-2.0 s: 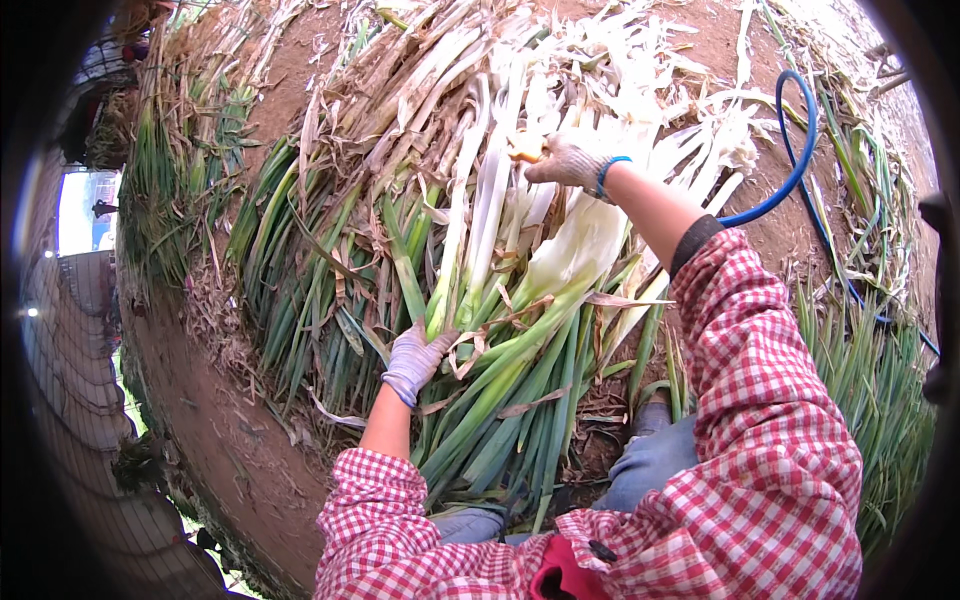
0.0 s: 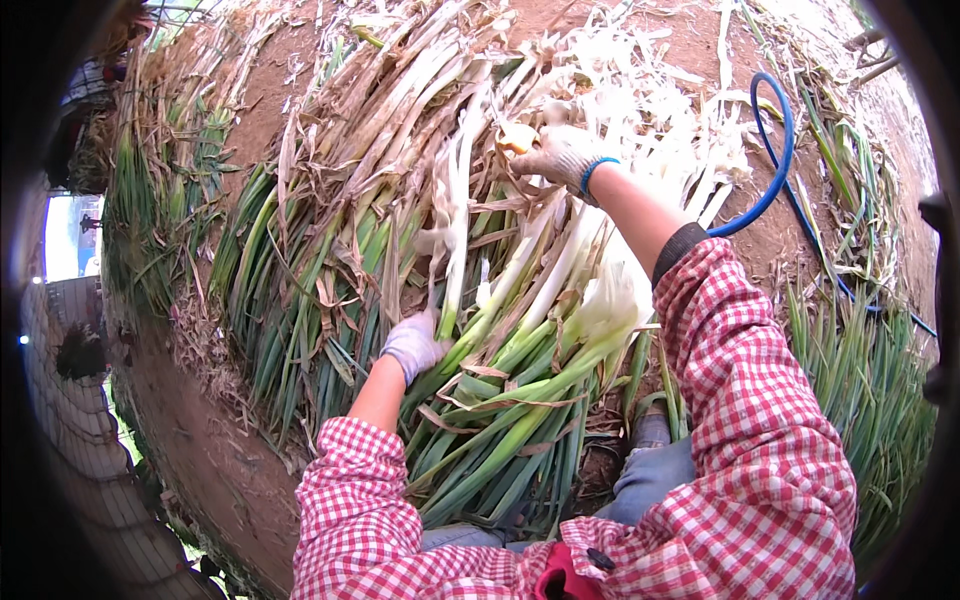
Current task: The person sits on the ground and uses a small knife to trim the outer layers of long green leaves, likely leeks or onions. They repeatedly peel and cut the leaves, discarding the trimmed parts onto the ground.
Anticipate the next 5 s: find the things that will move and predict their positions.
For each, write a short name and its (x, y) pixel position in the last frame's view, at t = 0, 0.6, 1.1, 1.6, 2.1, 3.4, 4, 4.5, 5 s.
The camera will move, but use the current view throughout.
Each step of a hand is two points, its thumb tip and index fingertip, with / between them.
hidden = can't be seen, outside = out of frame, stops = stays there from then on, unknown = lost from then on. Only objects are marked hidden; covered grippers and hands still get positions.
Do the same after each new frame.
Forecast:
yellow air gun with blue hose: (516, 141) (467, 283) (498, 139) (459, 240) (515, 122) (493, 185) (493, 240) (498, 188) (502, 237)
long leek: (451, 300) (466, 330) (458, 297) (458, 297) (458, 297) hidden hidden hidden hidden
long leek: hidden hidden (385, 226) (392, 226) (404, 230) (424, 299) (413, 306) (437, 339) (414, 313)
left hand: (453, 344)/(435, 318) (431, 393)/(439, 373) (398, 254)/(371, 227) (409, 251)/(381, 230) (417, 265)/(396, 249) (436, 326)/(413, 313) (418, 313)/(409, 308) (446, 360)/(434, 344) (421, 307)/(416, 299)
right hand: (515, 170)/(538, 163) (493, 313)/(507, 281) (495, 166)/(526, 157) (476, 266)/(504, 252) (499, 150)/(537, 157) (499, 219)/(530, 213) (502, 274)/(533, 264) (501, 219)/(537, 213) (514, 269)/(549, 267)

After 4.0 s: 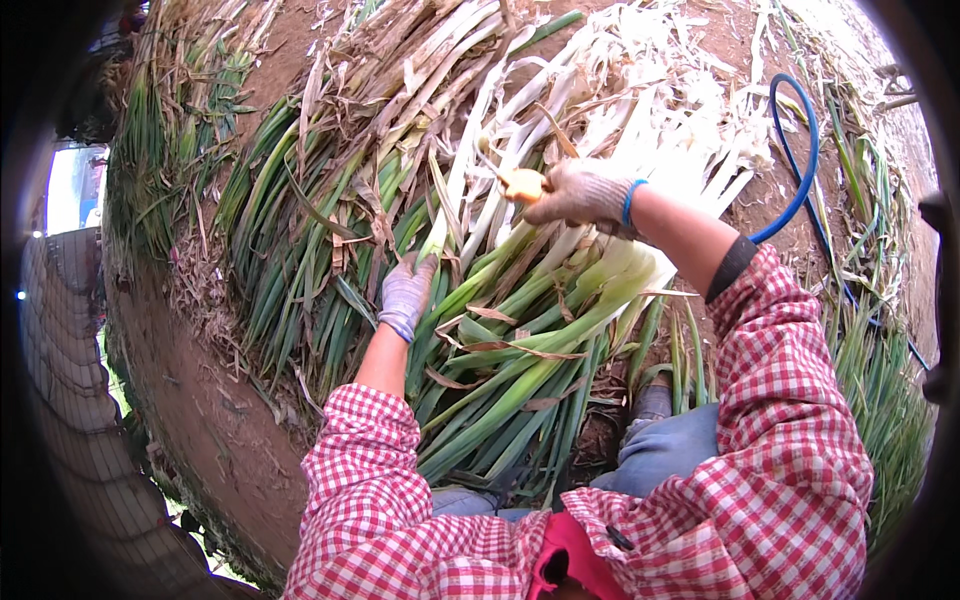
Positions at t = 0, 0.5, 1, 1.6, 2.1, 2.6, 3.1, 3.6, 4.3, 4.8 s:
yellow air gun with blue hose: (523, 186) (531, 139) (532, 185) (492, 214) (542, 107) (458, 203) (509, 100) (462, 199) (516, 168) (540, 152)
long leek: (437, 240) (460, 272) (442, 241) (442, 241) (442, 241) hidden hidden hidden hidden hidden
long leek: hidden hidden (430, 187) (438, 184) (434, 222) (430, 242) (413, 233) stops
long leek: hidden hidden hidden hidden hidden (402, 153) (406, 147) (416, 148) (432, 231) (437, 285)
left hand: (432, 257)/(422, 254) (457, 307)/(446, 290) (438, 250)/(433, 242) (438, 204)/(422, 187) (428, 253)/(413, 235) (426, 268)/(413, 250) (410, 175)/(395, 160) (408, 182)/(383, 161) (434, 267)/(414, 229) (423, 332)/(420, 300)
right hand: (530, 219)/(559, 216) (532, 167)/(566, 169) (541, 216)/(575, 221) (510, 245)/(547, 241) (538, 134)/(570, 136) (476, 235)/(505, 224) (502, 125)/(534, 129) (476, 231)/(509, 225) (519, 198)/(554, 198) (540, 181)/(574, 187)

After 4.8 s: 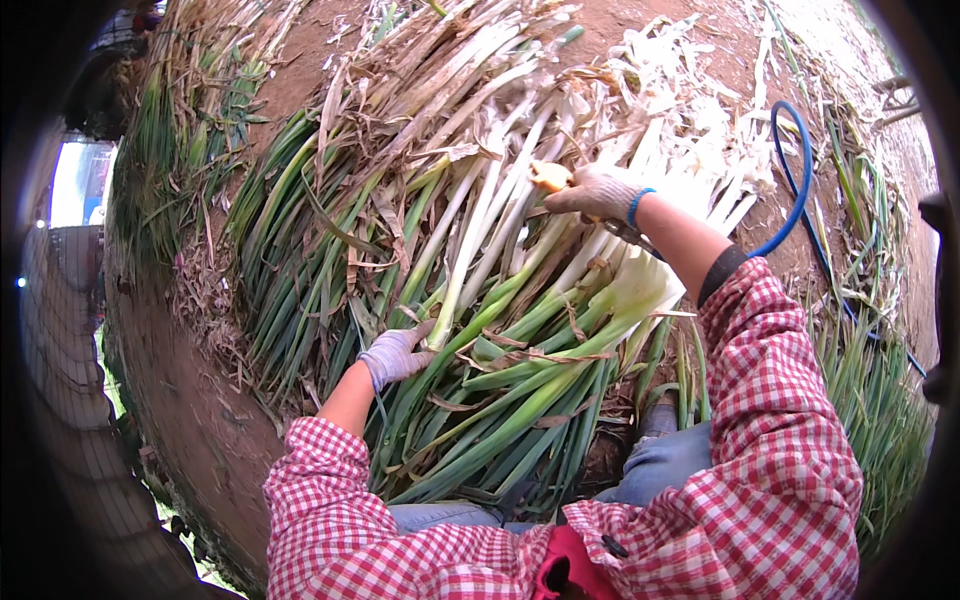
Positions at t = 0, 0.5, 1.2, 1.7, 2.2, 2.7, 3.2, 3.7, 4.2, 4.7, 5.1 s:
yellow air gun with blue hose: (550, 178) (526, 225) (587, 202) (552, 220) (557, 270) (551, 234) (556, 152) (567, 136) (563, 286) (544, 300) (542, 287)
long leek: (449, 307) (428, 295) hidden hidden hidden hidden hidden hidden hidden hidden hidden
bunch of unpeeled leeks: (367, 192) (358, 197) (459, 273) (444, 224) (444, 224) (444, 224) (444, 224) (444, 224) (444, 224) hidden hidden
long leek: hidden hidden hidden (467, 221) (481, 249) (466, 256) (470, 278) (481, 302) (516, 357) stops
left hand: (432, 353)/(428, 322) (340, 295)/(292, 247) (437, 385)/(411, 315) (465, 262)/(425, 232) (482, 294)/(444, 259) (477, 296)/(432, 258) (482, 323)/(438, 292) (472, 353)/(443, 329) (478, 342)/(468, 315) (457, 279)/(432, 248) (471, 288)/(441, 262)
right hand: (550, 207)/(582, 213) (533, 255)/(561, 246) (592, 245)/(602, 234) (563, 259)/(578, 254) (578, 304)/(592, 291) (562, 272)/(572, 264) (556, 184)/(583, 188) (560, 161)/(584, 169) (590, 325)/(607, 301) (567, 333)/(587, 321) (563, 319)/(581, 309)

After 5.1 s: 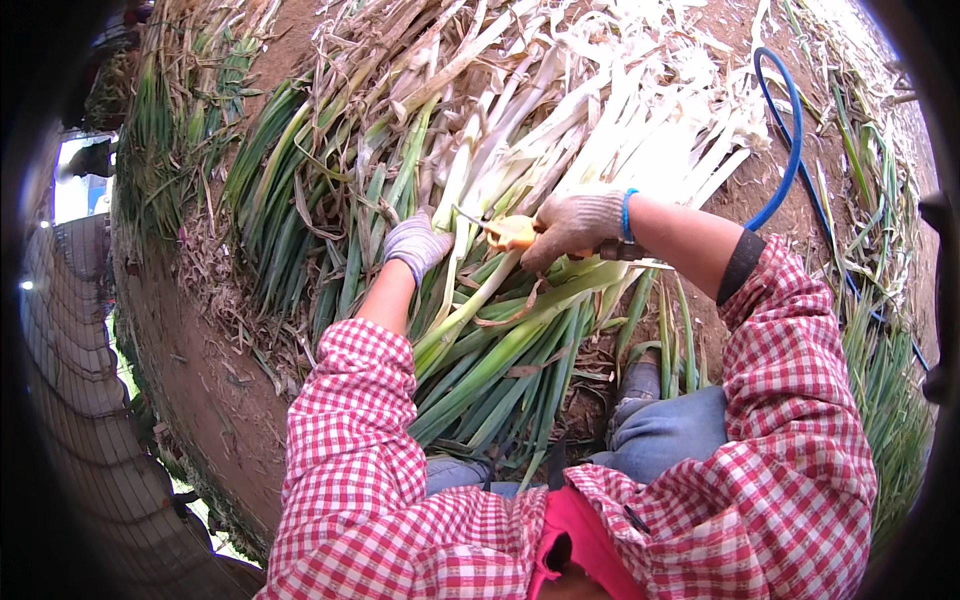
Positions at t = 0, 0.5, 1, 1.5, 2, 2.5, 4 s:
yellow air gun with blue hose: (511, 232) (535, 122) (537, 87) (538, 140) (538, 167) (500, 202) (478, 250)
long leek: (447, 207) (440, 224) (446, 244) (431, 242) hidden hidden hidden
long leek: (413, 102) (413, 102) (413, 102) (412, 108) (446, 125) (418, 162) (413, 176)
left hand: (453, 237)/(426, 213) (444, 260)/(420, 237) (443, 296)/(426, 270) (402, 138)/(375, 112) (440, 162)/(417, 149) (403, 214)/(386, 176) (401, 240)/(382, 202)
right hand: (531, 265)/(554, 256) (536, 154)/(568, 151) (532, 119)/(564, 122) (544, 170)/(566, 162) (549, 205)/(568, 194) (518, 239)/(541, 226) (504, 282)/(527, 261)

